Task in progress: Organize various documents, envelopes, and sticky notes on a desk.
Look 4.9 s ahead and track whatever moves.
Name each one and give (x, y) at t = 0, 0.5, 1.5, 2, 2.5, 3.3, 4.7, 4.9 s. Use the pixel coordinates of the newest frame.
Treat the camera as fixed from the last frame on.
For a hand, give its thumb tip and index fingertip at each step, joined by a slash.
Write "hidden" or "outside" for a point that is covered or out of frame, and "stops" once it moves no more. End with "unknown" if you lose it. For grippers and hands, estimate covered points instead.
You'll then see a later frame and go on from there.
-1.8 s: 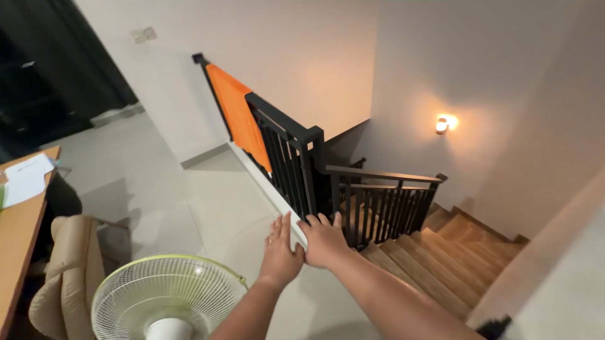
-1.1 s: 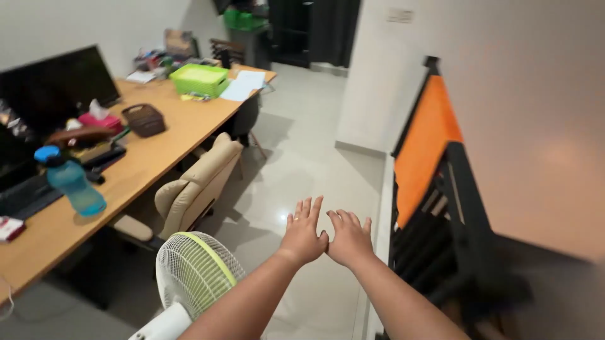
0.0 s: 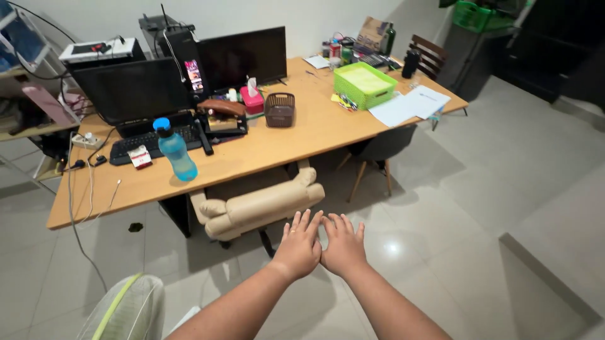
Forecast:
left hand: (316, 242)/(318, 213) (349, 167)/(351, 146) (374, 105)/(367, 93) (355, 94)/(346, 85) (360, 90)/(353, 81) (367, 96)/(361, 86) (381, 117)/(370, 119) (383, 114)/(374, 116)
right hand: (317, 242)/(325, 218) (351, 172)/(353, 153) (372, 113)/(369, 100) (362, 103)/(362, 92) (370, 100)/(367, 86) (388, 92)/(385, 82) (433, 108)/(431, 112) (433, 104)/(431, 109)

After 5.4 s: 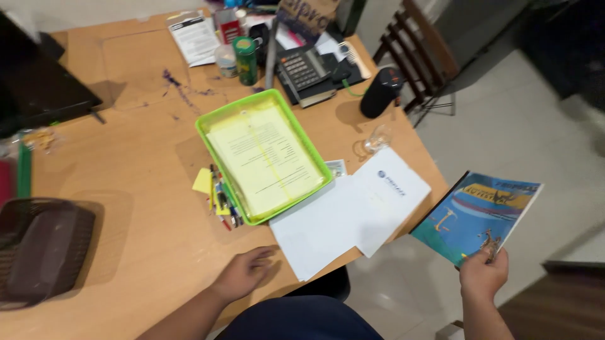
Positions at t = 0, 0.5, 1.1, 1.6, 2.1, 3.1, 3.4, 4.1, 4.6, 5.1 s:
blue proposal booklet: (477, 217) (447, 181) (282, 152) (270, 146) (272, 155) (267, 151) (254, 152) (263, 151) stops
white PERADI envelope: (386, 198) (386, 198) (386, 198) (386, 198) (386, 198) (386, 198) (386, 198) (388, 201) (411, 197) (515, 155)
left hand: (266, 269)/(273, 249) (222, 258)/(222, 247) (223, 271)/(221, 244) (186, 320)/(182, 292) (207, 291)/(202, 266) (263, 245)/(257, 207) (258, 250)/(256, 207) stops
right hand: (482, 245)/(482, 242) (464, 218)/(461, 211) (314, 165)/(311, 161) (301, 155)/(296, 151) (301, 164)/(311, 145) (302, 169)/(299, 177) (279, 176)/(285, 181) (387, 227)/(398, 243) (412, 225)/(412, 227) (496, 211)/(499, 212)

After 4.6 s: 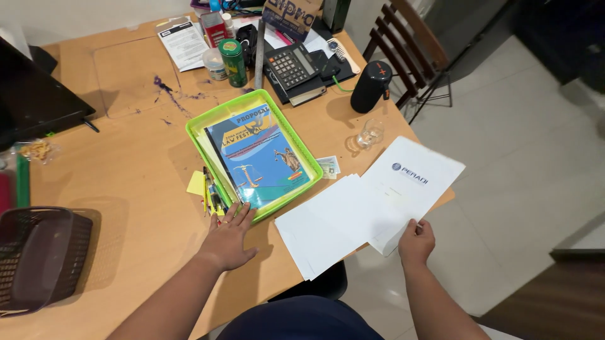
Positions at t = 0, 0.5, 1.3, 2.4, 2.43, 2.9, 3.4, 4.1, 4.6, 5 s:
white PERADI envelope: (408, 192) (503, 143) (265, 144) (259, 140) (258, 147) stops
stack of blank white paper: (323, 225) (323, 225) (323, 225) (323, 225) (323, 225) (323, 225) (323, 225) (323, 225) (338, 227) (338, 229)
brown plastic basket: (42, 260) (42, 260) (42, 260) (42, 260) (42, 260) (42, 260) (87, 228) (145, 228) stops
left hand: (256, 252)/(253, 209) (255, 254)/(253, 210) (261, 226)/(246, 189) (243, 227)/(233, 197) (237, 234)/(226, 203) (64, 285)/(32, 272) (127, 260)/(125, 233) (191, 288)/(178, 257) outside/(133, 329) outside/(162, 311)
right hand: (411, 220)/(411, 222) (492, 199)/(495, 200) (302, 136)/(306, 133) (275, 172)/(275, 142) (276, 171)/(276, 141) (332, 216)/(338, 194) (345, 237)/(351, 219) (346, 249)/(348, 228) (353, 213)/(374, 191) (352, 215)/(374, 196)

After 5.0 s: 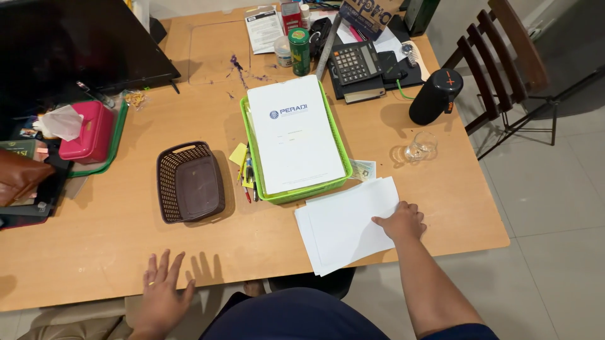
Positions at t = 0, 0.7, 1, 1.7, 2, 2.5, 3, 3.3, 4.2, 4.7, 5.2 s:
stack of blank white paper: (348, 225) (358, 238) (340, 226) (304, 168) (301, 174) (284, 197) (299, 172) (289, 174) (327, 140) (315, 144) (301, 139)
left hand: (193, 281)/(183, 251) (247, 260)/(234, 236) (268, 240)/(259, 209) (237, 183)/(235, 165) (242, 195)/(237, 178) (231, 175)/(251, 164) (265, 156)/(272, 146) (250, 145)/(250, 131) (202, 143)/(203, 136) (204, 247)/(195, 217) (195, 253)/(193, 220)
right hand: (373, 220)/(402, 207) (398, 236)/(397, 223) (391, 228)/(391, 213) (338, 186)/(344, 172) (332, 196)/(335, 186) (337, 208)/(321, 196) (342, 197)/(339, 184) (329, 203)/(328, 191) (353, 178)/(352, 170) (345, 170)/(352, 166) (322, 179)/(336, 158)

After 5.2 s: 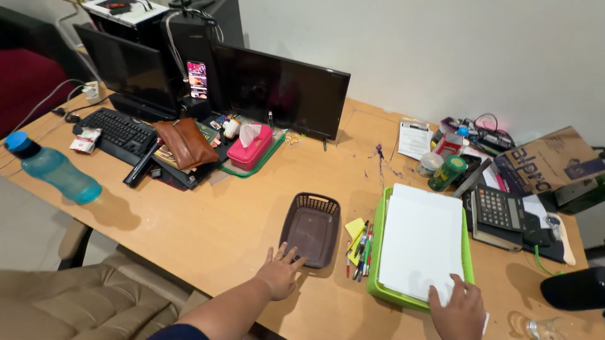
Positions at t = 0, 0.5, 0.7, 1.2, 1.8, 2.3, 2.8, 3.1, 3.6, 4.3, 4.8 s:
pale yellow sticky note pad: (354, 228) (354, 228) (354, 228) (354, 228) (354, 228) hidden hidden hidden (335, 221) (330, 232) (328, 228)
left hand: (294, 289)/(303, 260) (285, 290)/(307, 257) (284, 289)/(306, 256) (281, 283)/(293, 252) (315, 266)/(317, 242) (372, 233)/(374, 216) (361, 234)/(365, 223) (371, 231)/(375, 225) (333, 219)/(328, 206) (327, 231)/(321, 219) (343, 233)/(345, 219)
right hand: (431, 293)/(453, 280) (405, 293)/(427, 288) (397, 309)/(426, 290) (392, 321)/(426, 296) outside outside outside outside outside stops

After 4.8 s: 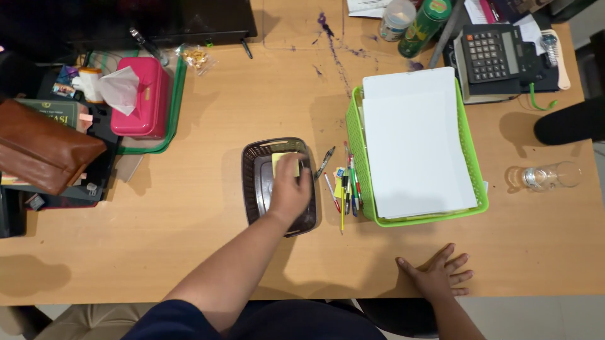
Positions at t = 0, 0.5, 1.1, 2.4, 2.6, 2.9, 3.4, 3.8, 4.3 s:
small blue and white eraser: (339, 173) (313, 171) (280, 169) (279, 191) stops
neon green sticky notes: (338, 185) (338, 185) (338, 185) hidden hidden (341, 184) (315, 181) (269, 220) (228, 192)
bright yellow sticky notes: (338, 192) (338, 192) (338, 192) hidden hidden hidden (325, 197) (286, 239) (283, 203)
left hand: (305, 173)/(301, 154) (335, 176)/(339, 174) (290, 174)/(281, 158) (334, 188)/(334, 170) (333, 190)/(332, 172) (337, 197)/(333, 186) (318, 194)/(317, 175) (284, 229)/(285, 207) (239, 195)/(243, 185)
right hand: (399, 260)/(455, 246) (397, 264)/(454, 248) (397, 265)/(452, 250) (397, 266)/(453, 250) (395, 266)/(452, 248) (395, 266)/(451, 248) (398, 265)/(452, 245) (343, 257)/(341, 250) (301, 211)/(304, 207)

